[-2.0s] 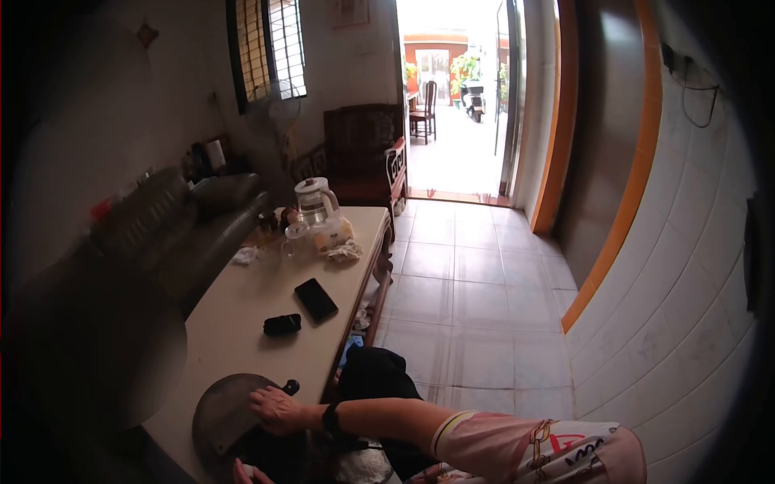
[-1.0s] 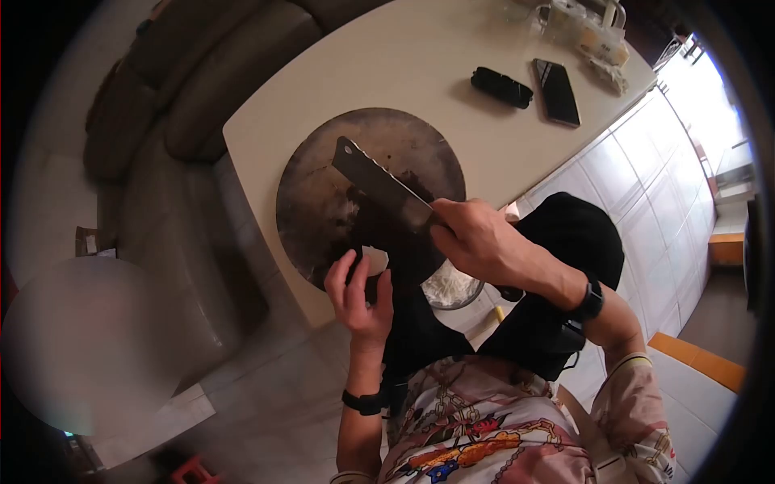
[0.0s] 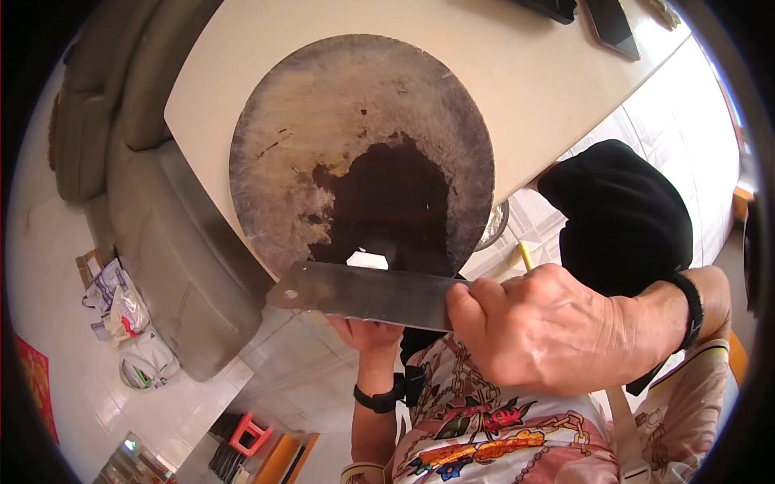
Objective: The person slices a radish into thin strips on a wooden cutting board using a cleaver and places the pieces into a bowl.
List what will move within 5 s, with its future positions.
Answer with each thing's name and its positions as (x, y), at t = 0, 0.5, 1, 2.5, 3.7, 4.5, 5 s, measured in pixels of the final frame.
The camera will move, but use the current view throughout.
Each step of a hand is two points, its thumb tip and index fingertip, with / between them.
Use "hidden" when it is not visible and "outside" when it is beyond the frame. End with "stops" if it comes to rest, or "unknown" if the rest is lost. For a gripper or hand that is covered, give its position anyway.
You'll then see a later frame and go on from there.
steel cleaver with black handle: (375, 296) (349, 266) (354, 269) (321, 281) (356, 303) (361, 313) (340, 297)
white radish chunk: (367, 261) (366, 269) (365, 277) (366, 267) (366, 274) stops
left hand: (398, 289)/(360, 275) (396, 290)/(367, 279) (382, 288)/(370, 289) (403, 295)/(371, 292) (380, 292)/(367, 286) (400, 305)/(361, 290) (392, 291)/(365, 290)
right hand: (504, 330)/(479, 290) (455, 326)/(435, 285) (473, 340)/(462, 302) (420, 334)/(409, 301) (479, 342)/(446, 303) (478, 352)/(443, 310) (450, 353)/(435, 322)

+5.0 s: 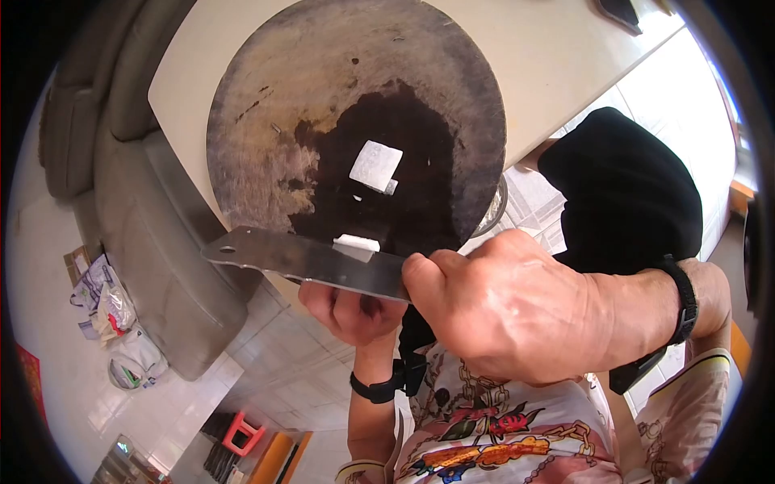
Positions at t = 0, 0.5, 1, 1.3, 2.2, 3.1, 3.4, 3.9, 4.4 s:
steel cleaver with black handle: (321, 264) (328, 262) (341, 284) (343, 285) (294, 251) (348, 171) (353, 170) (356, 173) (362, 178)
white radish chunk: (355, 246) (363, 260) (357, 248) (356, 249) (342, 236) (364, 259) (349, 252) stops
left hand: (386, 266)/(353, 265) (368, 266)/(356, 261) (373, 270)/(357, 258) (395, 273)/(357, 267) (383, 263)/(357, 264) (346, 264)/(335, 251) (335, 264)/(314, 251) (366, 262)/(339, 228) (355, 261)/(327, 249)
right hand: (460, 335)/(442, 293) (432, 299)/(424, 279) (487, 324)/(477, 304) (489, 338)/(474, 309) (398, 313)/(398, 301) (462, 239)/(484, 237) (464, 241)/(485, 237) (470, 250)/(487, 243) (474, 262)/(492, 257)

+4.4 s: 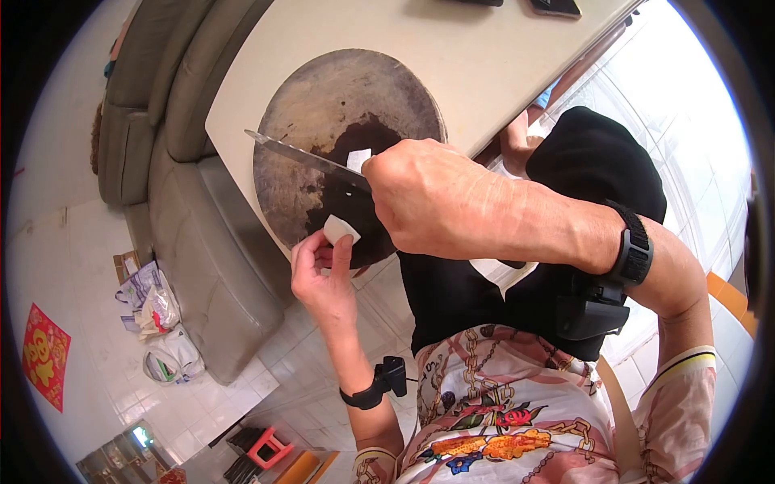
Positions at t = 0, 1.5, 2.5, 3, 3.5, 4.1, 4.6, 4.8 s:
steel cleaver with black handle: (317, 162) (342, 248) (327, 161) (348, 185) (350, 233) (356, 247) (326, 240) (315, 233)
white radish chunk: (340, 231) (343, 224) (343, 230) (343, 230) (344, 230) (353, 227) stops
left hand: (343, 234)/(329, 231) (360, 240)/(337, 237) (315, 275)/(318, 285) (277, 284)/(305, 312) (349, 251)/(329, 246) (370, 246)/(348, 242) (371, 247)/(351, 244) (367, 247)/(352, 247)
right hand: (395, 211)/(409, 208) (444, 265)/(412, 228) (401, 212)/(402, 216) (408, 217)/(433, 240) (445, 266)/(419, 235) (457, 274)/(436, 235) (418, 270)/(391, 234) (400, 269)/(386, 244)

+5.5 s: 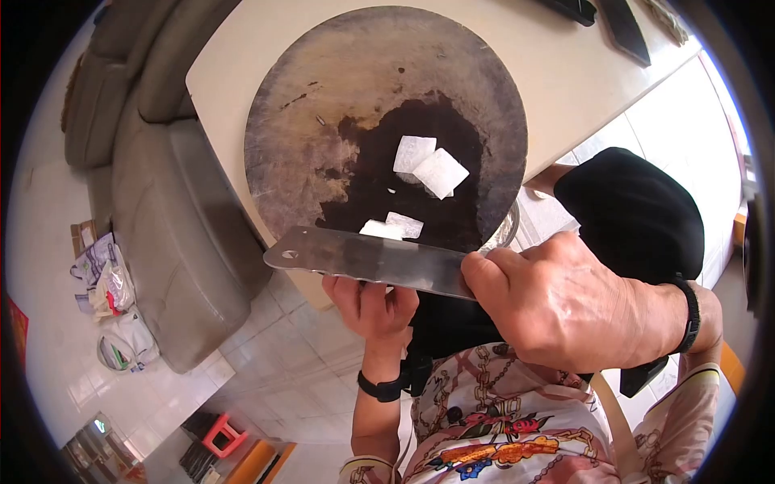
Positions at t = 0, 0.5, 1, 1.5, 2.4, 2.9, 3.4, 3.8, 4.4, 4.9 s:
steel cleaver with black handle: (378, 261) (364, 241) (362, 252) (367, 270) (348, 205) (360, 261) (363, 260) (350, 246) (348, 232) (361, 273)
left hand: (398, 261)/(389, 254) (392, 263)/(389, 260) (393, 261)/(386, 259) (404, 273)/(379, 259) (396, 256)/(386, 253) (397, 263)/(385, 255) (406, 271)/(373, 256) (401, 268)/(384, 262) (393, 258)/(386, 256) (412, 272)/(378, 256)
right hand: (514, 311)/(496, 271) (490, 300)/(482, 274) (511, 310)/(487, 275) (510, 323)/(477, 267) (461, 266)/(450, 244) (498, 309)/(478, 275) (500, 318)/(475, 267) (484, 311)/(472, 279) (488, 287)/(483, 266) (502, 319)/(483, 282)

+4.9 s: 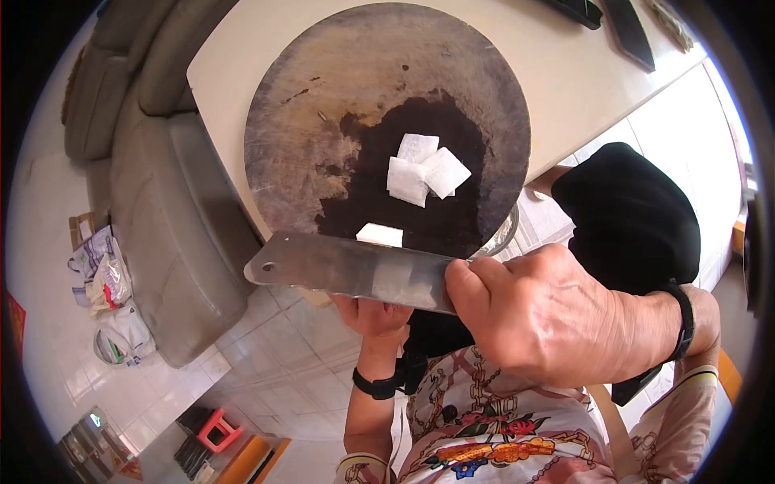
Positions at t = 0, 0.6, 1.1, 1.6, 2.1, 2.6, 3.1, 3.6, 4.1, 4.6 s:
steel cleaver with black handle: (361, 271) (343, 259) (362, 221) (357, 283) (329, 246) (339, 255) (361, 283) (329, 273) (316, 252) (346, 205)
white radish chunk: (380, 236) (376, 232) (380, 241) (379, 235) (378, 245) (377, 257) (379, 237) (381, 234) (381, 237) (381, 241)
left hand: (411, 271)/(377, 254) (400, 267)/(370, 255) (394, 256)/(386, 257) (414, 274)/(383, 260) (400, 262)/(381, 259) (393, 258)/(385, 257) (408, 266)/(376, 254) (408, 262)/(379, 255) (404, 261)/(384, 255) (391, 251)/(384, 253)
right hand: (501, 321)/(483, 284) (469, 309)/(455, 277) (472, 277)/(468, 261) (490, 326)/(465, 277) (440, 305)/(435, 288) (470, 290)/(467, 279) (494, 322)/(480, 289) (459, 318)/(439, 282) (421, 295)/(424, 286) (463, 261)/(466, 249)

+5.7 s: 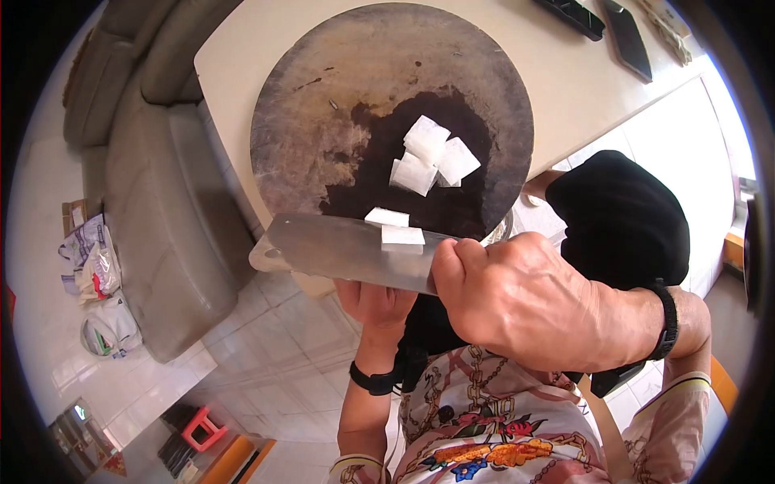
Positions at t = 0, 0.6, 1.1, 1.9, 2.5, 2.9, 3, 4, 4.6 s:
steel cleaver with black handle: (356, 252) (370, 142) (439, 106) (397, 209) (405, 243) (408, 246) (409, 249) (390, 197) (391, 246)
white radish chunk: (386, 218) (388, 223) (368, 223) (391, 220) (390, 208) stops
left hand: (420, 252)/(389, 238) (406, 234)/(384, 229) (363, 227)/(358, 214) (399, 237)/(398, 230) (393, 238)/(390, 226) (393, 244)/(387, 230) (396, 244)/(386, 232) (400, 230)/(397, 226) (395, 239)/(389, 223)
right hand: (486, 294)/(477, 264) (455, 203)/(461, 195) (503, 186)/(520, 216) (506, 259)/(513, 256) (531, 298)/(527, 270) (539, 303)/(520, 256) (536, 305)/(516, 257) (487, 255)/(489, 244) (513, 298)/(505, 267)

